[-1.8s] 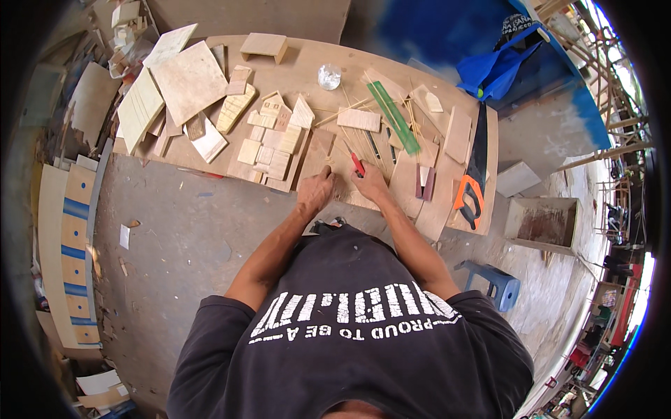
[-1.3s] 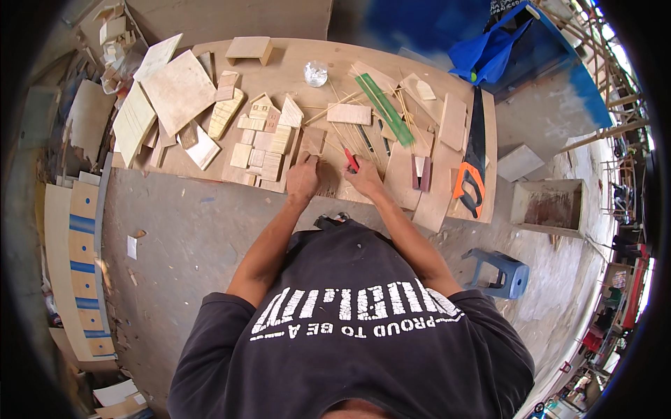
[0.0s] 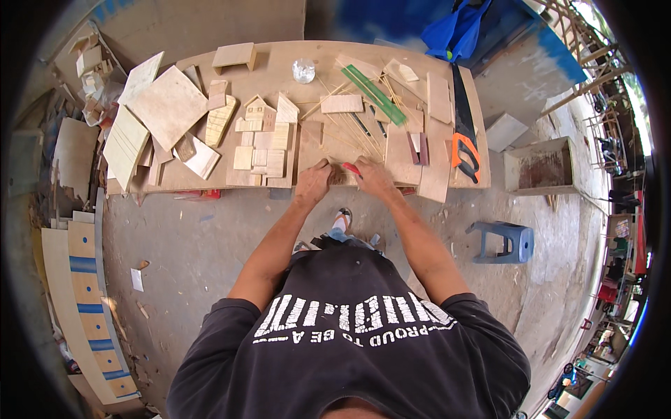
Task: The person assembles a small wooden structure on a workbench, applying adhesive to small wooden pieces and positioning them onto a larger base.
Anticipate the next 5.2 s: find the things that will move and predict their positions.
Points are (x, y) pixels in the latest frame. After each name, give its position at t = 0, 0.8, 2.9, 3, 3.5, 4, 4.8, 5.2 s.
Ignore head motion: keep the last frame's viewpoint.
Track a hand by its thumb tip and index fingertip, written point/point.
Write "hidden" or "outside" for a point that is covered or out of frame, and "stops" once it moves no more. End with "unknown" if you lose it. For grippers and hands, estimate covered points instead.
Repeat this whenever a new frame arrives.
red utility knife: (349, 168) (338, 167) (332, 166) stops
left hand: (331, 173)/(331, 174) (331, 174)/(333, 170) (324, 173)/(321, 172) (320, 171)/(316, 171) (324, 167)/(316, 176) (328, 170)/(325, 171) stops
right hand: (357, 174)/(358, 168) (344, 174)/(345, 166) (334, 173)/(337, 169) stops

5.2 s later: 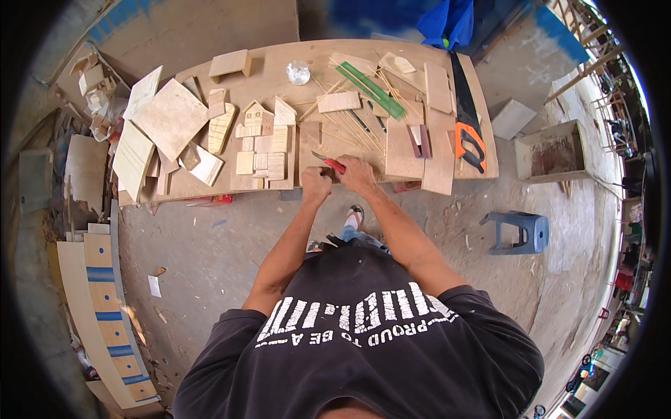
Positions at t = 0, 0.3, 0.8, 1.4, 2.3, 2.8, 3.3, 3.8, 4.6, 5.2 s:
left hand: (329, 171)/(331, 170) (325, 174)/(329, 171) (328, 171)/(328, 170) (328, 171)/(329, 169) (332, 172)/(320, 177) (316, 164)/(311, 167) (331, 169)/(330, 169) stops

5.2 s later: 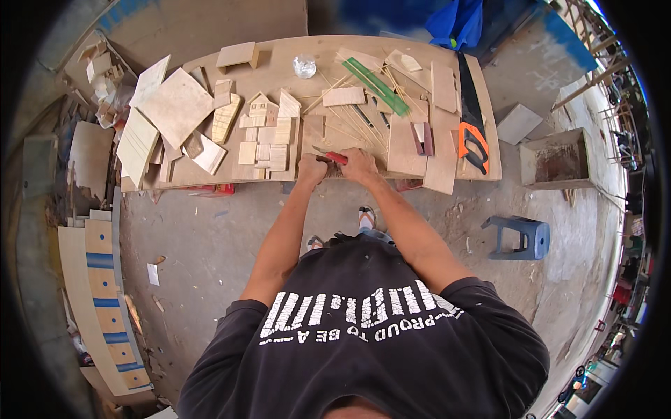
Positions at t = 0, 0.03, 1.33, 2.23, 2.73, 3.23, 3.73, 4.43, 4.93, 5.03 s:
red utility knife: (334, 157) (335, 157) hidden (337, 156) (349, 176) stops

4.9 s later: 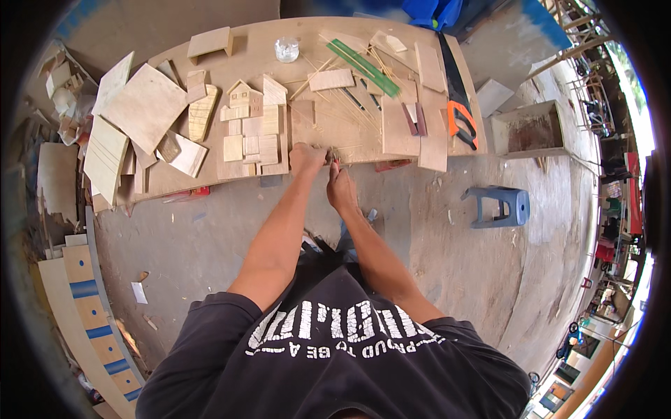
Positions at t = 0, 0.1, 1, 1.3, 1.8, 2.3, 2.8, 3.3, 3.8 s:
red utility knife: (335, 163) (337, 163) (336, 157) (365, 157) (333, 143) (330, 137) (328, 125) (391, 167) (393, 260)
small wooden piece: (331, 156) (331, 155) (330, 157) (328, 156) (327, 157) (322, 152) (314, 148) stops
left hand: (324, 149)/(315, 154) (325, 150)/(317, 155) (326, 152)/(314, 154) (328, 152)/(316, 155) (322, 149)/(312, 151) (326, 150)/(314, 156) (310, 149)/(312, 162) (310, 235)/(309, 241) (314, 231)/(309, 229)
right hand: (333, 165)/(337, 174) (336, 164)/(338, 172) (338, 156)/(333, 174) (357, 160)/(350, 178) (332, 149)/(338, 147) (334, 148)/(338, 142) (330, 133)/(333, 132) (381, 169)/(384, 177) (388, 258)/(388, 265)

